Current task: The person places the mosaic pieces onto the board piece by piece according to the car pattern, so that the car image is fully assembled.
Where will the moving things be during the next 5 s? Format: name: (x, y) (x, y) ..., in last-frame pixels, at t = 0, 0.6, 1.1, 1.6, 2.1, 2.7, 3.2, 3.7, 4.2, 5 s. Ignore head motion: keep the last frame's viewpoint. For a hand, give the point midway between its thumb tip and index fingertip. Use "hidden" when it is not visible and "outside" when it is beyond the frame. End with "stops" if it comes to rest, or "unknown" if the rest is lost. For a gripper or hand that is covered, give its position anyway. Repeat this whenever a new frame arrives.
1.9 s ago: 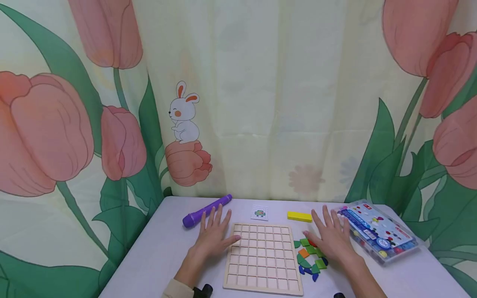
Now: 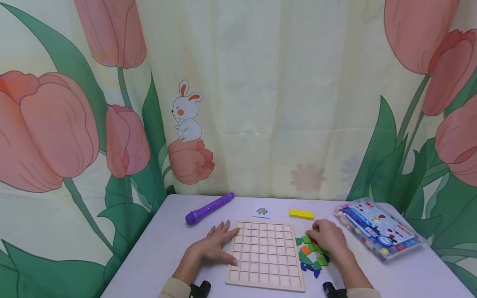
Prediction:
dark green quarter-circle tile: (310, 234) (310, 234) (310, 228) (293, 219) (270, 225) (259, 234) (255, 240) stops
right hand: (312, 234) (314, 234) (311, 228) (296, 219) (274, 225) (262, 233) (257, 240) (257, 241) (271, 230) (299, 224)

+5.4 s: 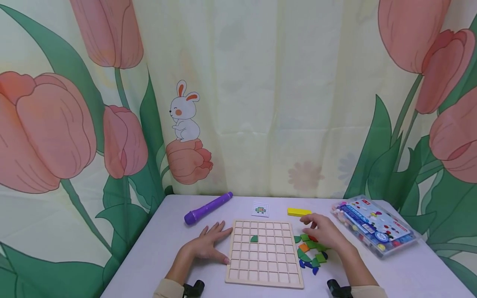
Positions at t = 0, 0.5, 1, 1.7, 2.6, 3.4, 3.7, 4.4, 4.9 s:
light green square tile: (305, 238) (304, 237) (305, 236) (300, 228) (284, 225) (269, 228) (264, 234) (262, 238) (261, 238)
right hand: (304, 227) (305, 238) (305, 238) (302, 228) (287, 227) (271, 231) (266, 237) (264, 240) (264, 240)

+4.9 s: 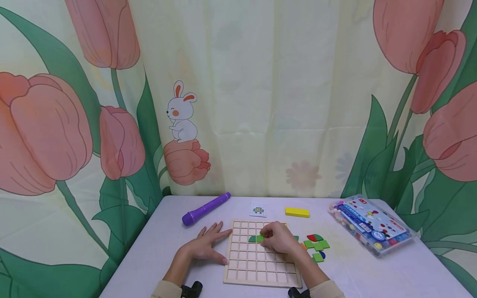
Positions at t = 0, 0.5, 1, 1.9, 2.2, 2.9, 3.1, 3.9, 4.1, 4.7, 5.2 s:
dark green quarter-circle tile: (297, 238) (297, 238) (297, 238) (297, 238) (294, 237) (295, 237) (295, 233) (284, 221) (281, 220) (273, 227) (269, 234)
right hand: (262, 240) (265, 233) (282, 227) (295, 235) (296, 239) (297, 240) (296, 234) (288, 222) (284, 219) (274, 224) (270, 232)

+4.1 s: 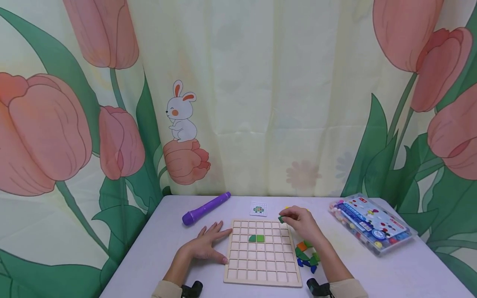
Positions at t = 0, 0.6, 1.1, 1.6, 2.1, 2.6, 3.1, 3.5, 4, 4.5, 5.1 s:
dark green quarter-circle tile: (281, 219) (273, 226) (269, 233) (269, 238) stops
right hand: (284, 219) (274, 224) (270, 232) (269, 236) (268, 238) (268, 240) (269, 239) (276, 230) (294, 224) (307, 224) (316, 236)

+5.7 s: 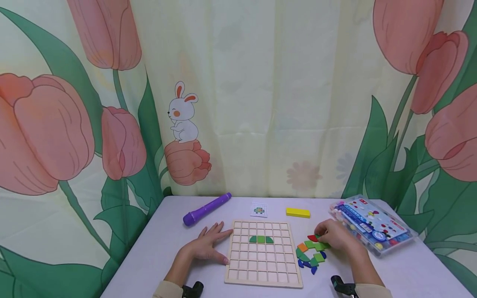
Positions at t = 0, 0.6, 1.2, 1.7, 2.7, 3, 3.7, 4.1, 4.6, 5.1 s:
dark green quarter-circle tile: (318, 237) (318, 235) (314, 233) (290, 227) (254, 237) (248, 239) (243, 246) stops
right hand: (319, 239) (319, 238) (315, 234) (293, 228) (257, 238) (251, 241) (245, 247) (245, 248) (245, 250) (251, 239)

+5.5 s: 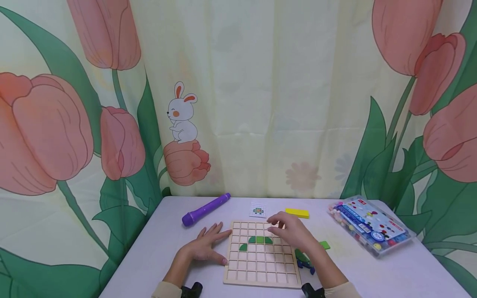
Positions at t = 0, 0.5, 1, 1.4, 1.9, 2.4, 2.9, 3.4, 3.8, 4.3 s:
light green square tile: (308, 244) (308, 244) (308, 244) (307, 244) (307, 244) (308, 244) (307, 242) (292, 230) (282, 226) (268, 226)
right hand: (270, 228) (289, 225) (304, 235) (308, 242) (310, 245) (310, 247) (309, 243) (294, 231) (285, 228) (271, 228)

